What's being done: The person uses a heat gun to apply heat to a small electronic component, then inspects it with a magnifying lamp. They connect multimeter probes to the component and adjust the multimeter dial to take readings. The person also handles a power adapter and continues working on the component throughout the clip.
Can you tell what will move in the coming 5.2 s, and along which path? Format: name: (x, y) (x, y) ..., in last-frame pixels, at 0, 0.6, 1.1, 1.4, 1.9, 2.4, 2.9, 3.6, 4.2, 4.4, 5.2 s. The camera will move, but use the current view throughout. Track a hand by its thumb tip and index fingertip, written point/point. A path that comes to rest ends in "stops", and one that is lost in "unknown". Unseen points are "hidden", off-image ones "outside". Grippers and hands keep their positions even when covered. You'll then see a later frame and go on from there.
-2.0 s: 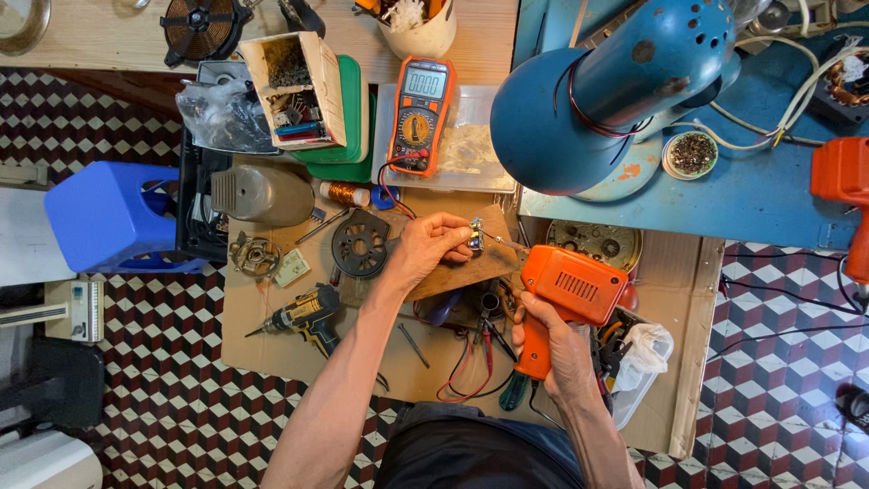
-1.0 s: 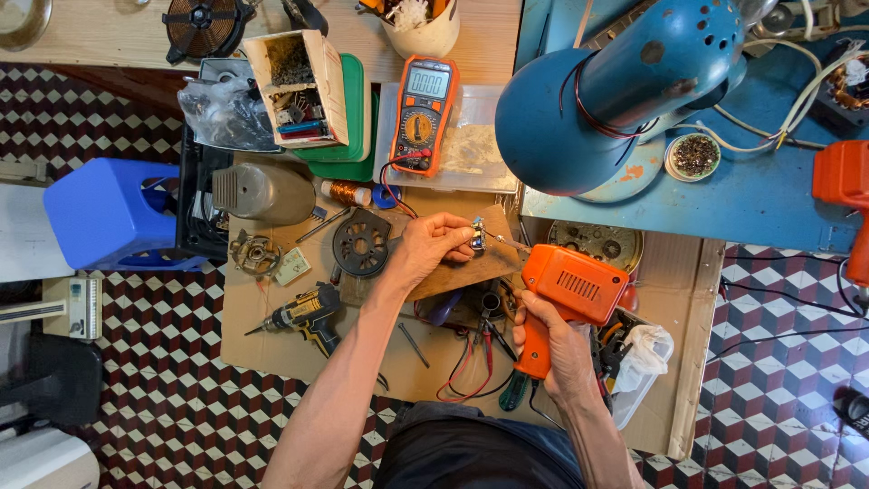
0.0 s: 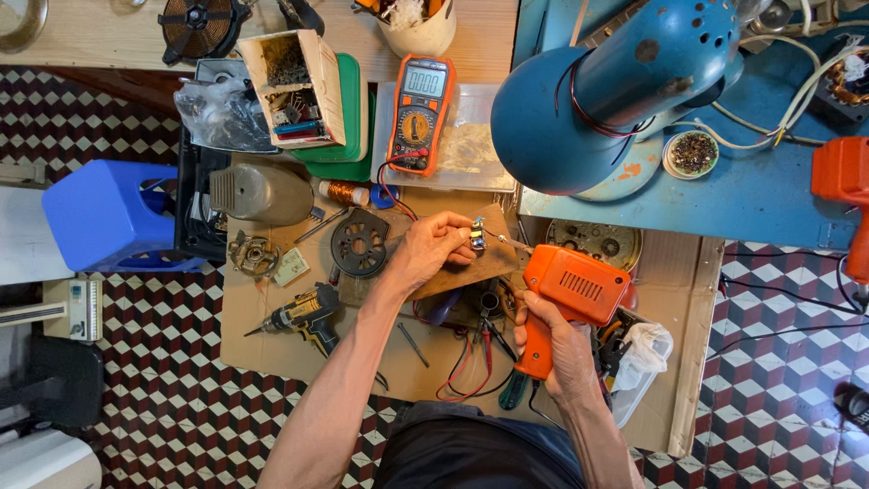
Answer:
orange soldering gun: (573, 288) (573, 287) (574, 287) (574, 287) (585, 293) (655, 372) (643, 361) stops
tiny black electronic component: hidden hidden hidden hidden hidden (536, 252) (562, 213) (568, 203) (572, 194) (568, 189) hidden
left hand: (466, 229)/(473, 226) (469, 234)/(471, 222) (469, 233)/(471, 221) (468, 232)/(474, 220) (459, 230)/(466, 208) (523, 260)/(525, 251) (550, 216)/(552, 198) (550, 225)/(545, 177) (557, 203)/(565, 184) (552, 195)/(560, 185) (539, 198)/(553, 195)
right hand: (531, 298)/(527, 295) (532, 296)/(529, 293) (531, 296)/(525, 290) (532, 296)/(525, 291) (544, 306)/(539, 298) (647, 392)/(690, 385) (670, 335)/(681, 325) (578, 210)/(571, 198) (585, 197)/(577, 196) (582, 196)/(572, 191) (562, 209)/(567, 200)

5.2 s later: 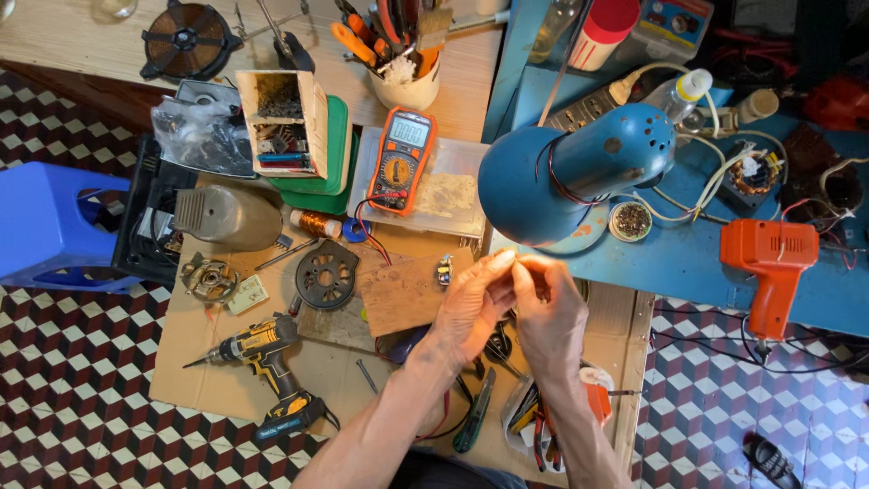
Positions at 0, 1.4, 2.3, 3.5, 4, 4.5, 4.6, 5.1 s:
small circuit board: (444, 270) (463, 264) (678, 250) stops
black magnifying glass with clip stand: hidden outside outside outside outside outside outside (361, 288)
left hand: (501, 257)/(513, 256) (342, 371)/(354, 359) (362, 381)/(372, 369) (352, 289)/(362, 278) (330, 295)/(344, 299) (305, 327)/(313, 329) (294, 326)/(301, 326) (359, 290)/(372, 284)
right hand: (520, 269)/(524, 261) (458, 264)/(468, 243) (597, 284)/(617, 260) (364, 248)/(377, 234) (340, 23)/(365, 3) outside outside (414, 364)/(415, 344)

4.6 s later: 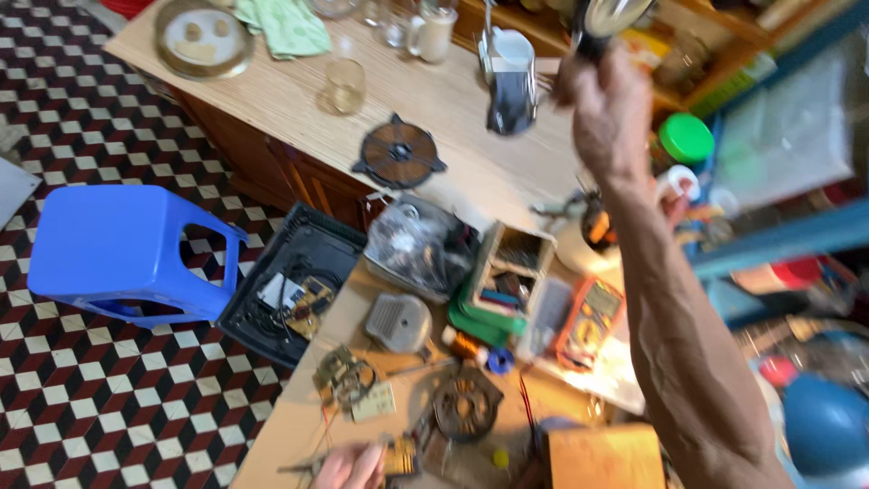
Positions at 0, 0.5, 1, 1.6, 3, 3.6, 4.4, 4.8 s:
black magnifying glass with clip stand: (611, 16) outside outside (725, 478) (702, 465) stops
left hand: (375, 425)/(374, 423) (548, 443)/(541, 430) (669, 462)/(657, 441) (647, 442)/(647, 437) (645, 444)/(643, 437) (642, 450)/(645, 438) (663, 445)/(657, 433) (650, 445)/(656, 428)
right hand: (579, 55)/(571, 61) outside outside outside outside/(667, 474) stops

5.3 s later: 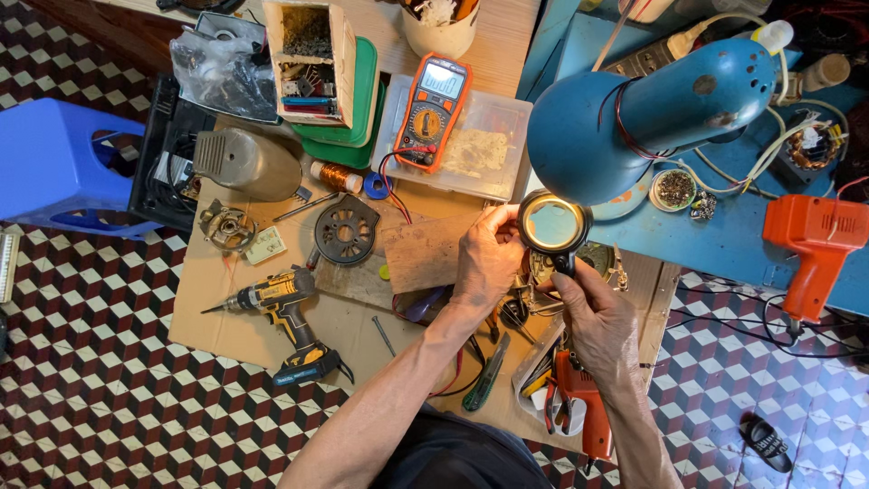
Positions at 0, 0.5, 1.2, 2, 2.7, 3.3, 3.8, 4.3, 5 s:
black magnifying glass with clip stand: (554, 224) (554, 224) (552, 225) (541, 227) stops

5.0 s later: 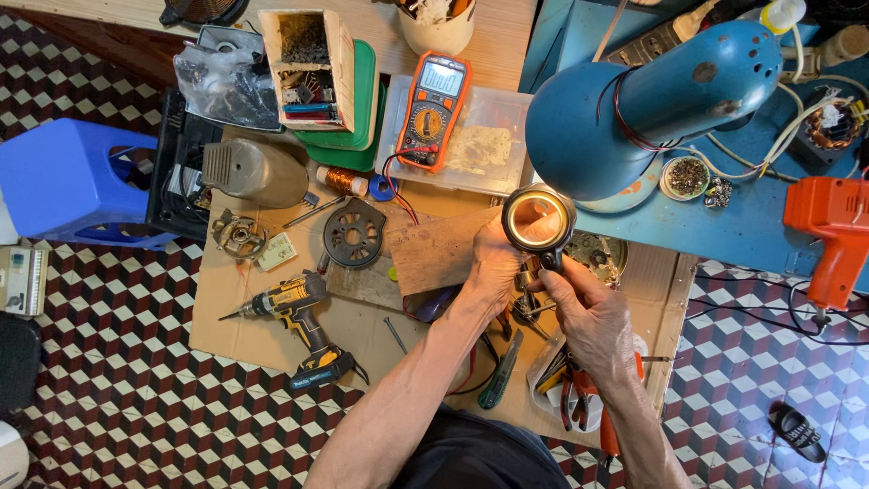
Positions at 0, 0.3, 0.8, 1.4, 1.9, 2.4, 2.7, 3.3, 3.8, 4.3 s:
tiny black electronic component: (543, 213) (545, 214) (547, 215) (547, 215) (547, 216) (560, 222) (573, 219) hidden hidden hidden
black magnifying glass with clip stand: (538, 221) (538, 221) (540, 222) (541, 221) (542, 222) (551, 226) (556, 229) (455, 295) outside outside
left hand: (546, 223)/(546, 212) (545, 225)/(545, 212) (546, 225)/(546, 213) (546, 226)/(548, 210) (549, 227)/(548, 209) (557, 231)/(555, 206) (560, 233)/(559, 206) (326, 280)/(332, 265) (332, 311)/(335, 296) (359, 275)/(377, 270)
right hand: (547, 279)/(544, 258) (549, 278)/(546, 256) (548, 279)/(546, 256) (548, 279)/(546, 257) (550, 280)/(547, 259) (561, 284)/(554, 261) (563, 285)/(556, 264) (476, 359)/(472, 334) (296, 98)/(331, 75) (490, 19)/(521, 32)

